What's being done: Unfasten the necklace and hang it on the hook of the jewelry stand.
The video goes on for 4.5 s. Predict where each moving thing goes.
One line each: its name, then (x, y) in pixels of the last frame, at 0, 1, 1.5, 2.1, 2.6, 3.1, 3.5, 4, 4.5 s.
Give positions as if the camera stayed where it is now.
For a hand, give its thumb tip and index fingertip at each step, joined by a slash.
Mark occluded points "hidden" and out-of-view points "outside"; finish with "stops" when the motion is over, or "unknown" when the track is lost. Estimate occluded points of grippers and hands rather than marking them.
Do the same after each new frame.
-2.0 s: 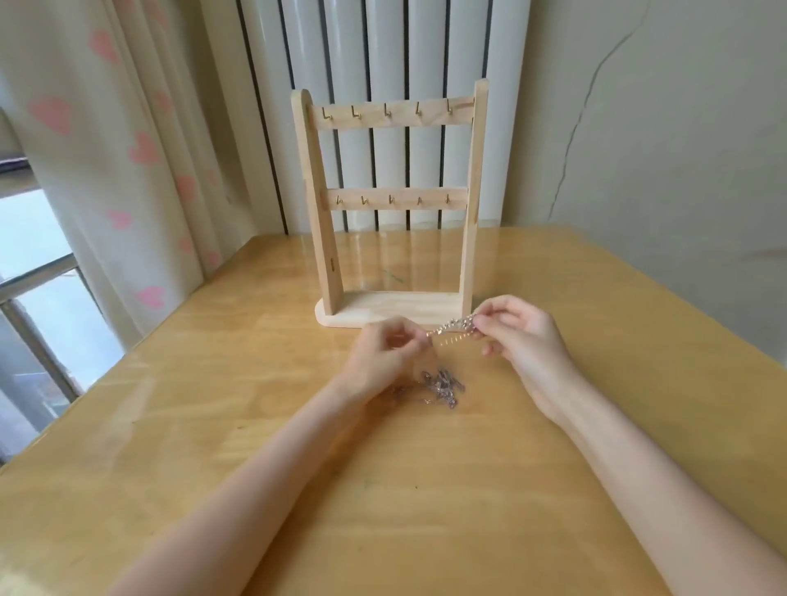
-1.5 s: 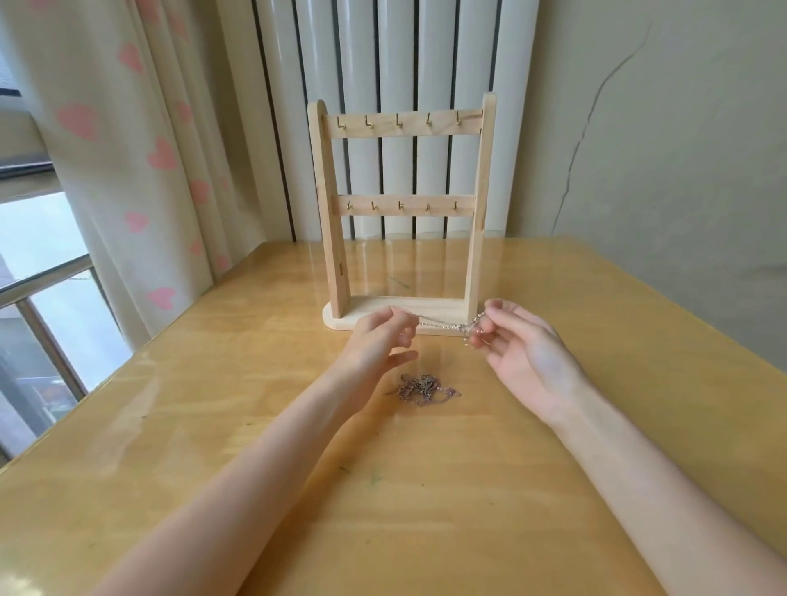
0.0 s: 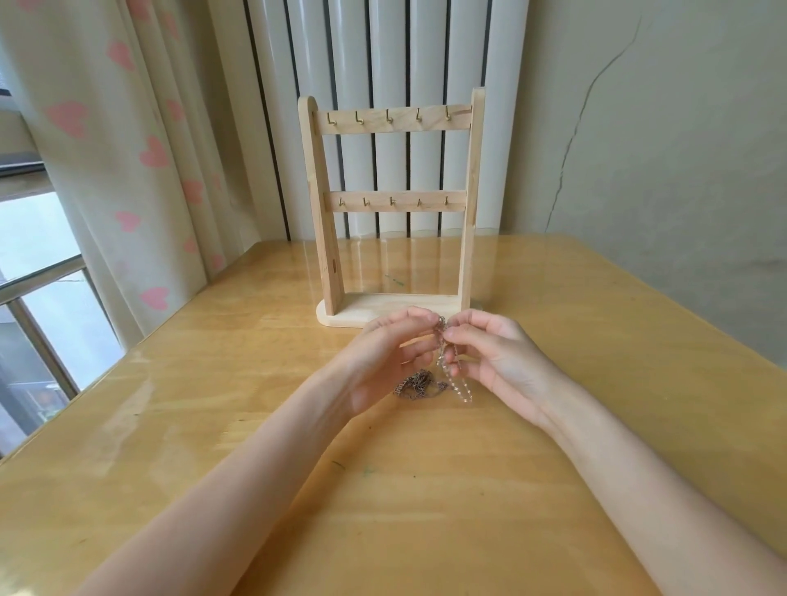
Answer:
thin silver chain necklace: (448, 359) (447, 318) (438, 348) (440, 362) (444, 356) (437, 313) (429, 309) (417, 313) (408, 354)
left hand: (441, 317)/(437, 320) (425, 312)/(418, 309) (439, 322)/(445, 326) (450, 352)/(449, 363) (446, 350)/(445, 355) (399, 299)/(392, 297) (394, 311)/(390, 314) (393, 288)/(396, 301) (420, 276)/(422, 288)
right hand: (439, 337)/(442, 335) (466, 324)/(462, 323) (435, 321)/(434, 325) (442, 348)/(438, 354) (445, 346)/(461, 328) (480, 333)/(472, 346) (511, 296)/(502, 301) (485, 316)/(484, 323) (450, 314)/(439, 317)

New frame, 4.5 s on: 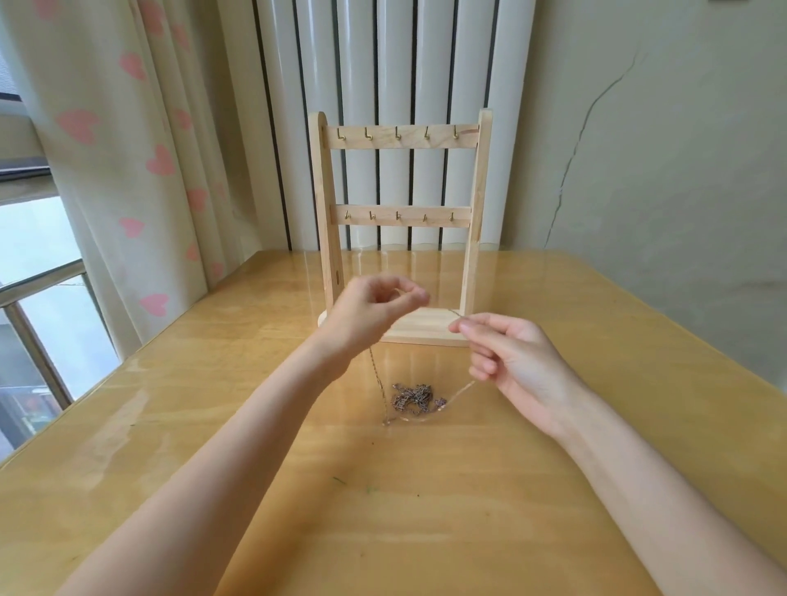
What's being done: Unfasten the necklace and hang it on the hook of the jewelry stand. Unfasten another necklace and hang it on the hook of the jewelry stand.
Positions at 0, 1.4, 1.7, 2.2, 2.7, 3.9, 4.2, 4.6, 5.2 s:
thin silver chain necklace: (412, 369) (347, 214) (337, 195) (338, 213) (346, 217) stops
silver butterfly pendant necklace: (417, 396) (417, 396) (417, 396) (417, 396) (417, 396) (421, 367) (410, 361) (413, 372) (414, 365)
left hand: (427, 291)/(428, 303) (329, 135)/(340, 150) (318, 119)/(325, 144) (330, 167)/(334, 184) (366, 289)/(375, 294) (419, 353)/(421, 363) (414, 348)/(410, 352) (414, 360)/(408, 359) (415, 345)/(413, 349)
right hand: (456, 330)/(445, 332) (345, 119)/(341, 126) (354, 93)/(345, 107) (355, 149)/(353, 158) (404, 307)/(394, 315) (427, 356)/(427, 356) (422, 365)/(417, 359) (412, 367)/(410, 361) (420, 360)/(418, 359)

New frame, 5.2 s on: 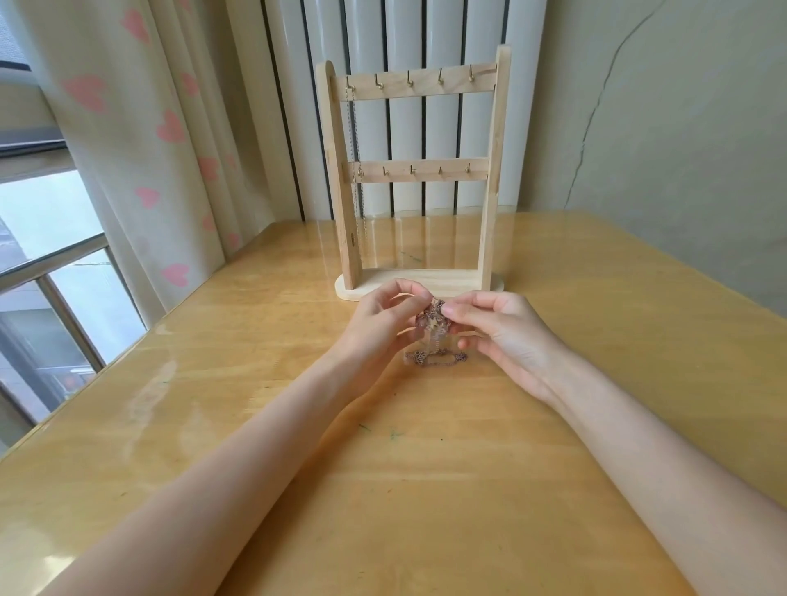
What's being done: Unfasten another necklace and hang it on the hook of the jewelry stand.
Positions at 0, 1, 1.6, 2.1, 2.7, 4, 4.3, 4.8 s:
silver butterfly pendant necklace: (433, 317) (436, 342) (419, 322) (434, 318) (437, 314) (414, 297) (423, 308) (419, 307)
left hand: (434, 298)/(432, 300) (431, 315)/(429, 318) (424, 300)/(419, 303) (435, 303)/(433, 309) (433, 300)/(435, 286) (410, 280)/(409, 285) (428, 290)/(427, 299) (420, 280)/(420, 294)
right hand: (439, 311)/(437, 310) (438, 329)/(432, 324) (431, 312)/(438, 315) (449, 303)/(443, 298) (442, 306)/(446, 308) (429, 318)/(429, 314) (451, 302)/(449, 299) (426, 292)/(417, 312)

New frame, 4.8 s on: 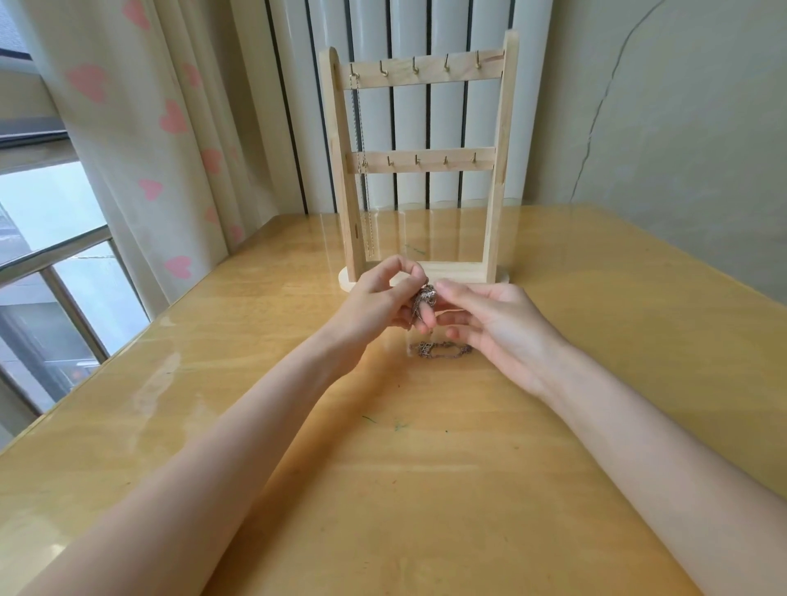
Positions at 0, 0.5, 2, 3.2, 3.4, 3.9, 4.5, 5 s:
silver butterfly pendant necklace: (424, 299) (436, 312) (439, 311) (436, 304) (429, 302) (440, 318) stops
left hand: (426, 271)/(426, 285) (445, 294)/(438, 303) (436, 310)/(434, 306) (430, 292)/(430, 285) (428, 293)/(426, 274) (434, 294)/(438, 292) (434, 288)/(434, 279) (427, 279)/(429, 282)
right hand: (432, 283)/(422, 303) (444, 300)/(438, 303) (447, 300)/(443, 291) (448, 297)/(442, 291) (437, 306)/(442, 301) (435, 308)/(433, 307) (441, 303)/(437, 308) (432, 299)/(436, 302)

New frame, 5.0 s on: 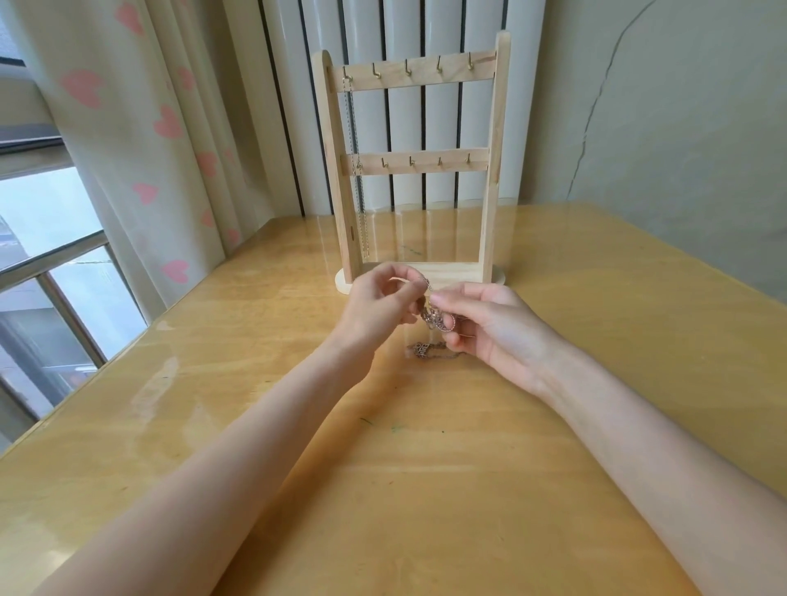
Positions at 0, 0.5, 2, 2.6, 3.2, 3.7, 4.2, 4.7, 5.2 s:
silver butterfly pendant necklace: (433, 316) (433, 318) (449, 327) (448, 315) (433, 279) (423, 274) (428, 298) (434, 306) (428, 302)
left hand: (422, 280)/(424, 283) (439, 300)/(433, 309) (451, 311)/(444, 317) (413, 268)/(415, 279) (388, 278)/(385, 317) (363, 262)/(382, 295) (349, 287)/(362, 291) (446, 301)/(455, 294) (373, 292)/(380, 288)
right hand: (426, 299)/(431, 303) (439, 291)/(439, 291) (449, 282)/(451, 270) (446, 293)/(446, 282) (473, 268)/(472, 256) (481, 269)/(482, 256) (487, 296)/(485, 271) (451, 282)/(441, 279) (472, 275)/(465, 274)

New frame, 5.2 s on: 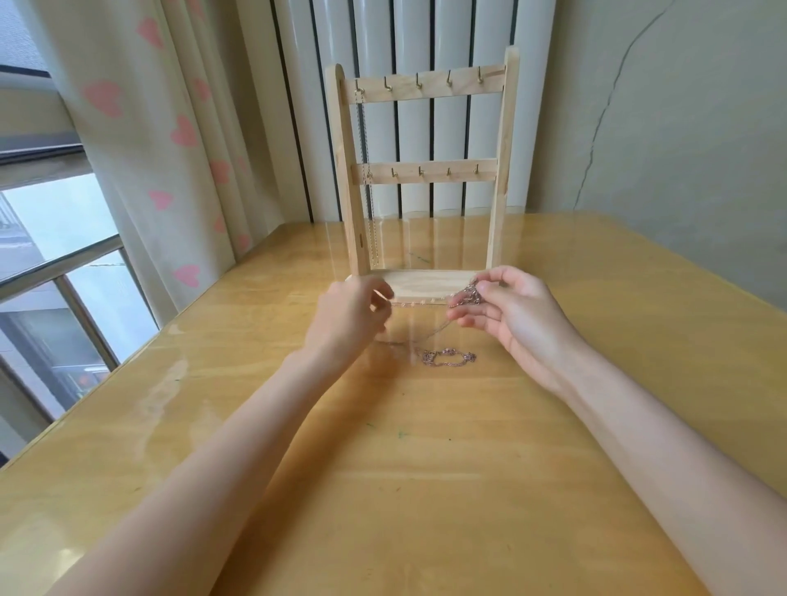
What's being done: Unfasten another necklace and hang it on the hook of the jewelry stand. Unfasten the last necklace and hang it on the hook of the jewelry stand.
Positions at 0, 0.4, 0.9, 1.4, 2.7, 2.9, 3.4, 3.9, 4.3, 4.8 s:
silver butterfly pendant necklace: (437, 310) (409, 298) (408, 286) (399, 255) (405, 160) (401, 184) (394, 176) (390, 185) (391, 189) (399, 178)
left hand: (382, 300)/(389, 295) (328, 231)/(341, 248) (397, 169)/(405, 167) (431, 132)/(447, 125) (365, 73)/(374, 95) (376, 88)/(380, 115) (383, 152)/(386, 162) (384, 172)/(385, 184) (384, 180)/(383, 190) (418, 285)/(417, 286)
right hand: (480, 285)/(473, 283) (473, 297)/(466, 300) (452, 340)/(426, 359) (407, 164)/(393, 174) (407, 53)/(400, 60) (400, 78)/(400, 92) (408, 146)/(407, 163) (401, 155)/(410, 170) (405, 165)/(413, 176) (432, 258)/(430, 270)

